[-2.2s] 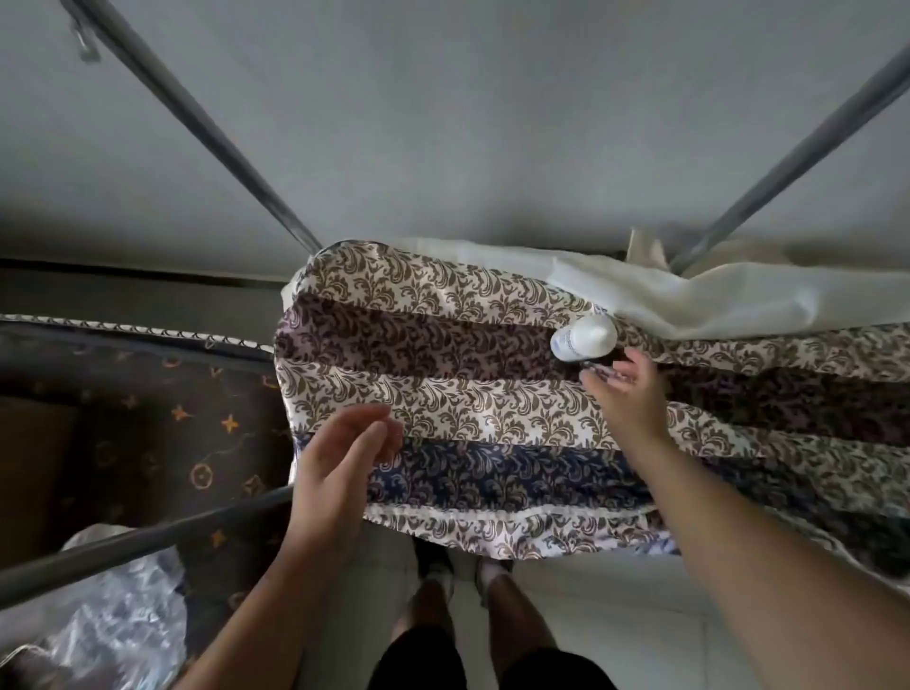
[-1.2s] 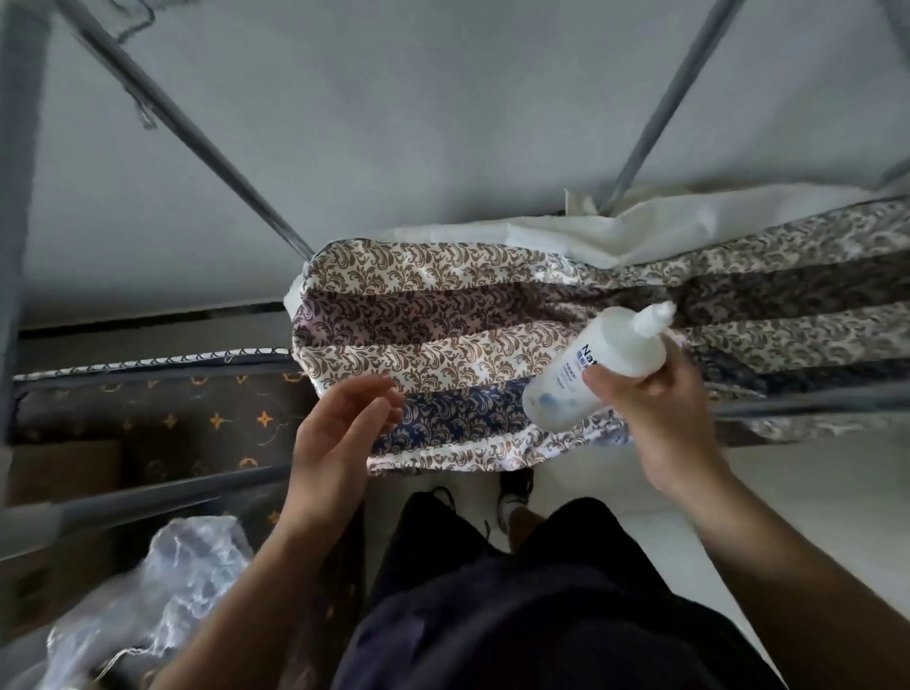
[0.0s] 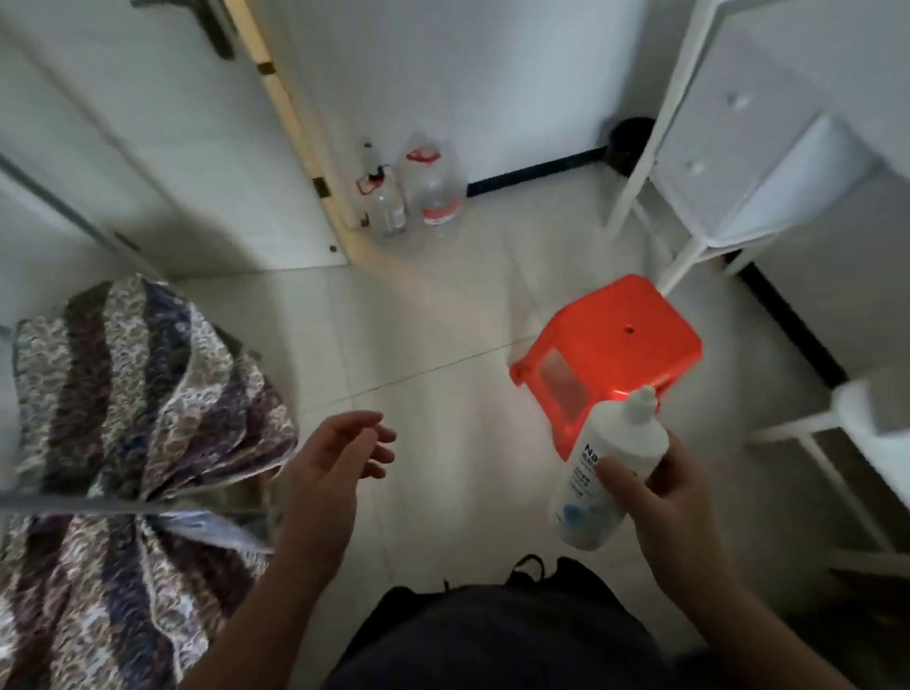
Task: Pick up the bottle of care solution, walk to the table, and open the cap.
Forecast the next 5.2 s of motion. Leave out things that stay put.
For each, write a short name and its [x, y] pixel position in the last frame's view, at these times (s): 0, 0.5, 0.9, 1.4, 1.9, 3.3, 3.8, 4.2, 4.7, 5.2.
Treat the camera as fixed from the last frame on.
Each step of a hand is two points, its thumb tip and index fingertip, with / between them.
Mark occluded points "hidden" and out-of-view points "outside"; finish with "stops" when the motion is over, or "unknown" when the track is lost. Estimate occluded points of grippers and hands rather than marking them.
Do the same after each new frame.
white care solution bottle: [609, 469] [840, 421] outside outside outside outside outside outside outside outside
small white bottle cap: [643, 401] outside outside outside outside outside outside outside outside outside
left hand: [366, 434]/[381, 422] [618, 296]/[636, 294] [737, 255]/[757, 256] [905, 225]/outside outside outside outside outside outside outside
right hand: [602, 468]/[607, 424] [833, 416]/[858, 395] outside outside outside outside outside outside outside outside

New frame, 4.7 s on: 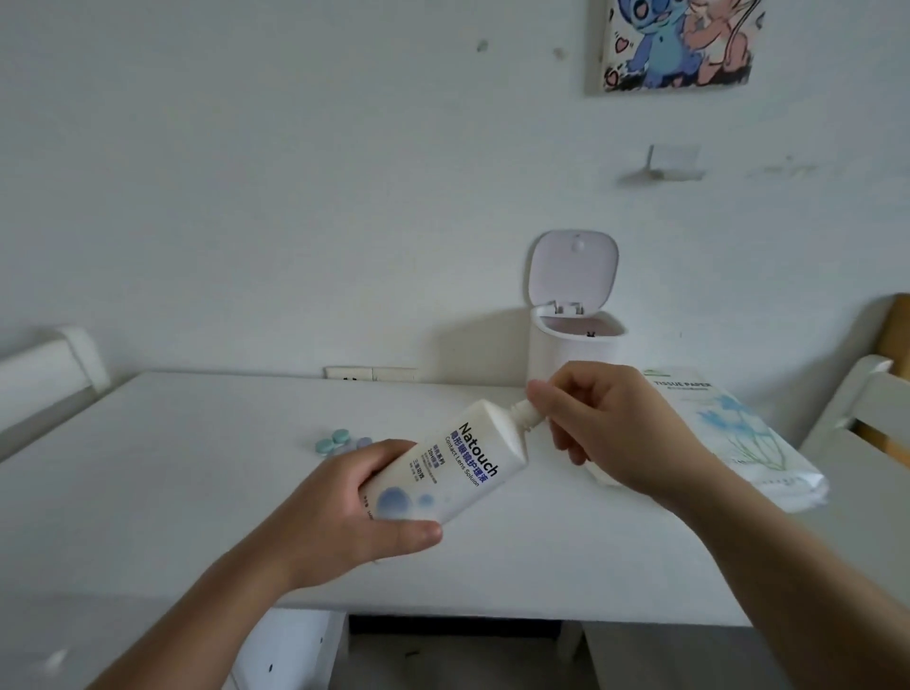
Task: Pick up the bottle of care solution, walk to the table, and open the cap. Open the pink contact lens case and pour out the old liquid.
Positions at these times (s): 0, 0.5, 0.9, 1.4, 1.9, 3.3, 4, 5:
white care solution bottle: [446, 471] [469, 444] [460, 433] [418, 366] stops
small white bottle cap: [532, 411] [536, 413] [516, 399] [538, 397] [517, 422] stops
pink contact lens case base: [407, 477] [407, 477] [407, 477] [407, 477] [407, 477] [409, 477] [481, 479] [483, 484]
pink lens case lid: hidden hidden hidden [416, 469] [416, 469] [419, 471] [491, 473] [492, 477]
pink lens case lid: hidden hidden hidden [397, 478] [397, 478] [400, 477] [471, 475] [472, 480]
left hand: [437, 535]/[434, 463] [459, 504]/[453, 437] [450, 493]/[445, 433] [427, 396]/[413, 372] [429, 390]/[409, 371] [414, 483]/[401, 481] [483, 483]/[480, 464] [482, 491]/[478, 470]
right hand: [530, 383]/[543, 417] [532, 403]/[534, 405] [517, 393]/[515, 396] [532, 399]/[535, 392] [516, 424]/[520, 424] [497, 456]/[494, 455] [483, 477]/[490, 473] [485, 480]/[492, 472]

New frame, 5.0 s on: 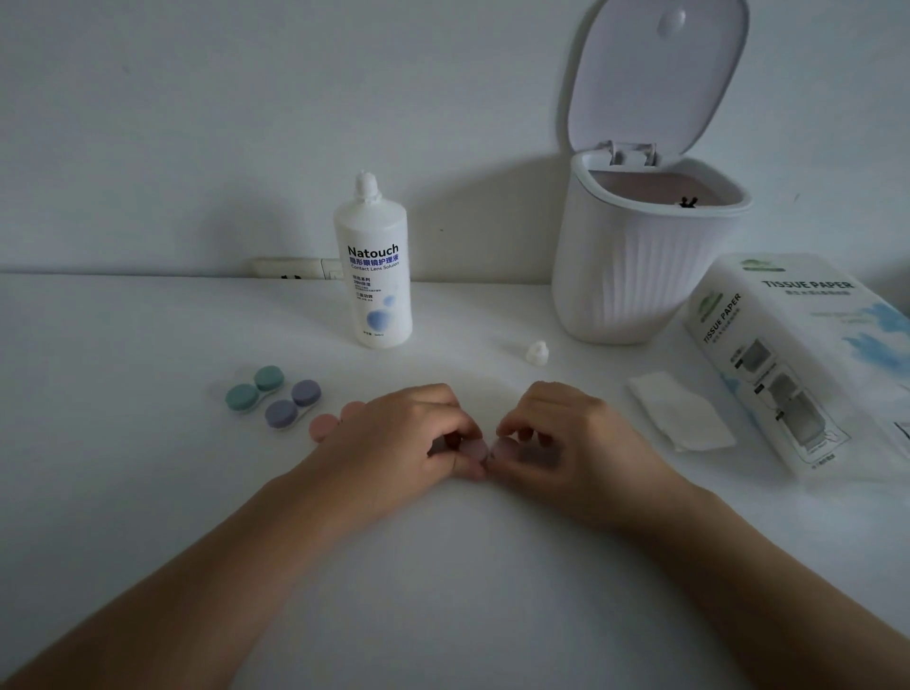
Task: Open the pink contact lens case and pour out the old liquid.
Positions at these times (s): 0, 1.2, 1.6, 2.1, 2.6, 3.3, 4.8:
pink lens case lid: [505, 448] [509, 449] [510, 450] [557, 397] [559, 393] stops
left hand: [489, 468]/[482, 432] [492, 473]/[482, 435] [494, 473]/[483, 432] [492, 473]/[480, 445] [497, 476]/[482, 443] [485, 467]/[479, 459] [486, 469]/[487, 437]
right hand: [494, 453]/[505, 438] [514, 468]/[491, 431] [507, 457]/[506, 452] [552, 400]/[567, 395] [517, 443]/[517, 408] [509, 466]/[512, 447] [508, 461]/[511, 442]

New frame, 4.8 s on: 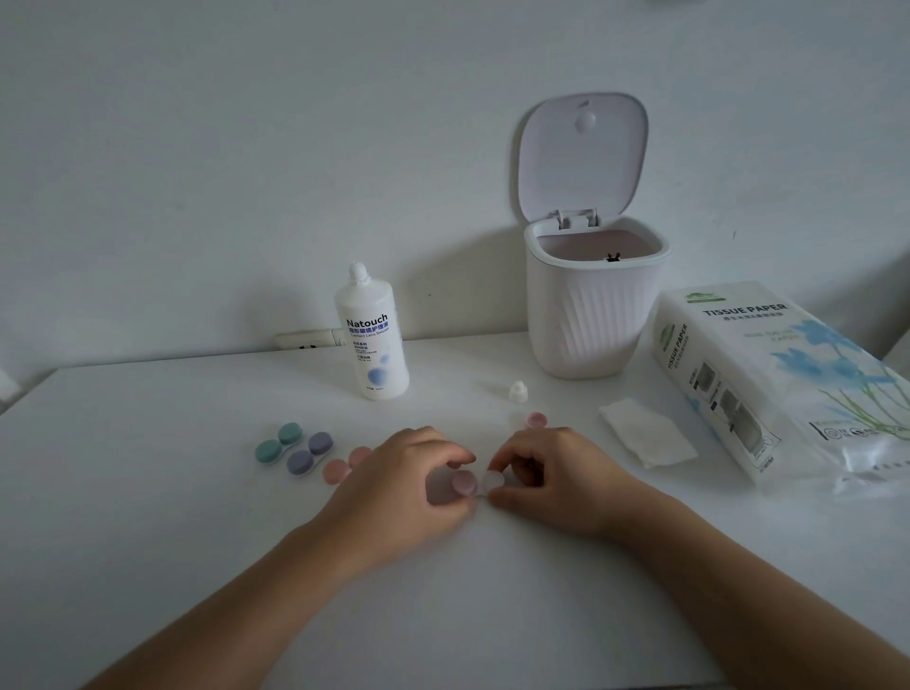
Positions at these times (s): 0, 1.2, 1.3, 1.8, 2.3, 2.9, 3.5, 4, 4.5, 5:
pink contact lens case base: [479, 485] [480, 483] [479, 483] [477, 485] [477, 484] [477, 484] [475, 484] [476, 483] [465, 443] [489, 293]
pink lens case lid: [464, 482] [463, 479] [463, 477] [445, 425] stops
white tissue: [647, 432] [647, 432] [647, 432] [647, 432] [647, 432] [647, 432] [647, 432] [622, 432] [615, 403] [631, 394]
left hand: [471, 495]/[471, 468] [472, 486]/[480, 465] [472, 486]/[483, 468] [461, 433]/[446, 415] [452, 430]/[425, 426] [469, 506]/[463, 464] [470, 498]/[470, 470] [469, 494]/[469, 475] [458, 460]/[455, 443] [476, 302]/[475, 293]
right hand: [491, 488]/[494, 471] [490, 489]/[493, 471] [490, 487]/[493, 473] [493, 490]/[494, 475] [493, 490]/[491, 473] [491, 491]/[490, 473] [531, 435]/[519, 424] [623, 426]/[632, 436] [620, 386]/[613, 385] [635, 381]/[624, 387]

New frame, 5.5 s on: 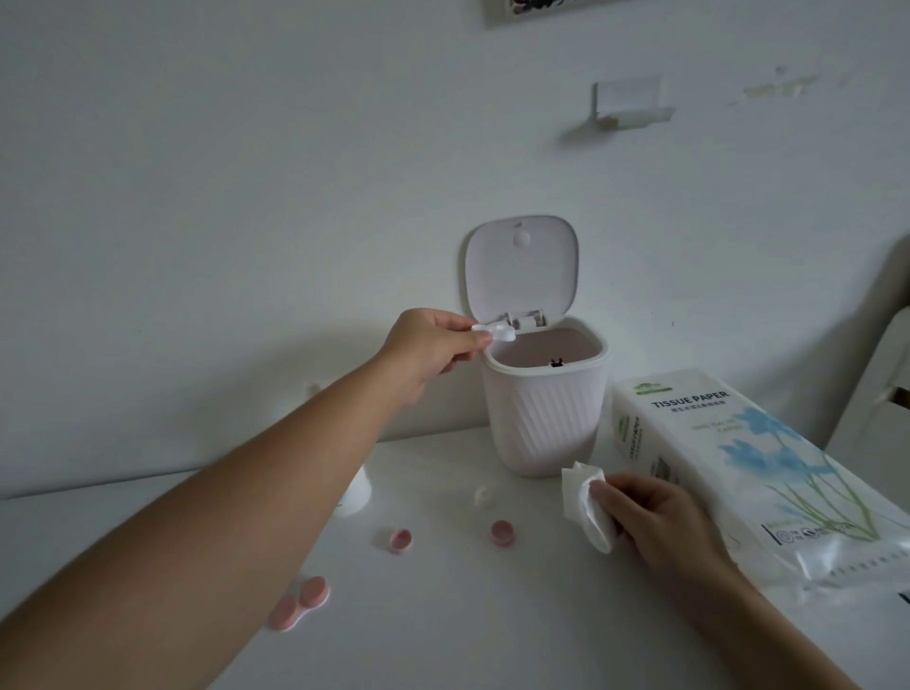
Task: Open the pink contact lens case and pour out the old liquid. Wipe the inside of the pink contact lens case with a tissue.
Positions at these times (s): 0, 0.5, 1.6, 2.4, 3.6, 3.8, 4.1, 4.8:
pink contact lens case base: [493, 331] [519, 328] [538, 319] [500, 323] [445, 517] [442, 517] [443, 524] [443, 552]
white tissue: [587, 505] [589, 505] [589, 510] [586, 512] [459, 509] [453, 516] [457, 528] [464, 538]
left hand: [486, 341]/[479, 335] [512, 323]/[514, 329] [487, 316]/[505, 334] [500, 337]/[486, 326] [450, 538]/[442, 507] [447, 537]/[440, 498] [453, 546]/[445, 508] [469, 575]/[442, 546]
right hand: [594, 483]/[583, 492] [593, 484]/[584, 496] [589, 488]/[580, 495] [586, 490]/[577, 494] [488, 491]/[477, 506] [472, 513]/[456, 519] [461, 526]/[460, 544] [461, 527]/[481, 562]

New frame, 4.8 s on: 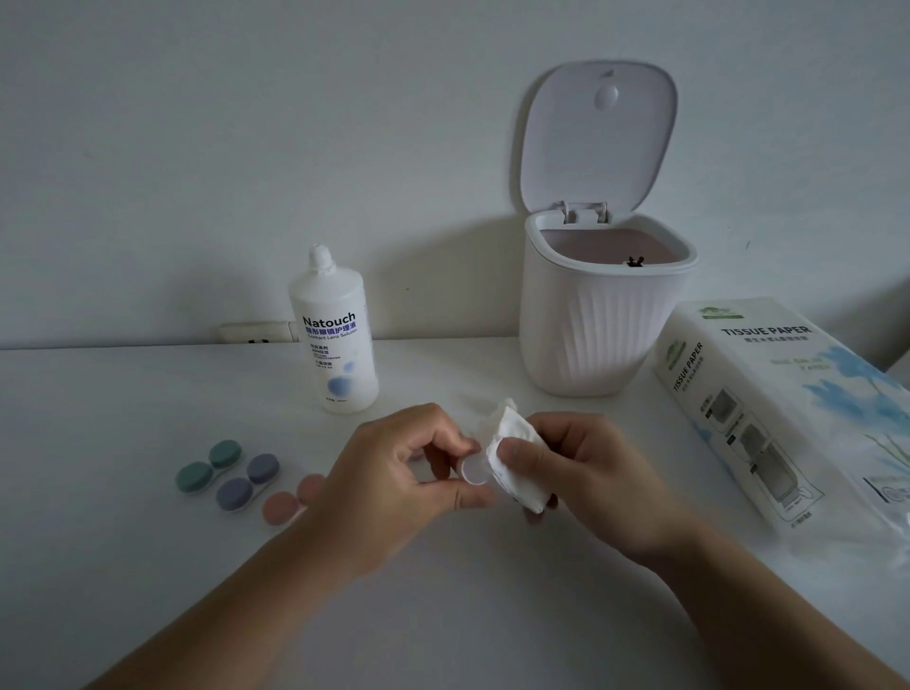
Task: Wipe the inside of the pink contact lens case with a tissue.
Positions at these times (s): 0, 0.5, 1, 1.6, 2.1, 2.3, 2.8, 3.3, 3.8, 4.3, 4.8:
pink contact lens case base: [476, 467] [473, 450] [474, 455] [458, 419] [438, 428] [455, 438] [472, 444] [477, 449] [472, 446] [484, 460] [489, 467]
white tissue: [518, 455] [510, 483] [506, 495] [502, 443] [523, 421] [516, 428] [516, 449] [519, 451] [509, 466] [522, 441] [523, 443]
left hand: [504, 495]/[476, 459] [477, 460]/[487, 428] [472, 464]/[484, 433] [459, 433]/[462, 400] [439, 426]/[462, 377] [471, 448]/[469, 404] [490, 479]/[489, 423] [489, 468]/[489, 426] [479, 460]/[487, 424] [503, 469]/[481, 447] [512, 483]/[479, 463]
right hand: [500, 441]/[514, 481] [489, 463]/[512, 506] [480, 473]/[507, 519] [493, 436]/[492, 465] [524, 406]/[508, 433] [514, 414]/[504, 442] [501, 433]/[500, 462] [499, 433]/[507, 478] [492, 444]/[505, 491] [505, 421]/[522, 479] [509, 421]/[517, 476]

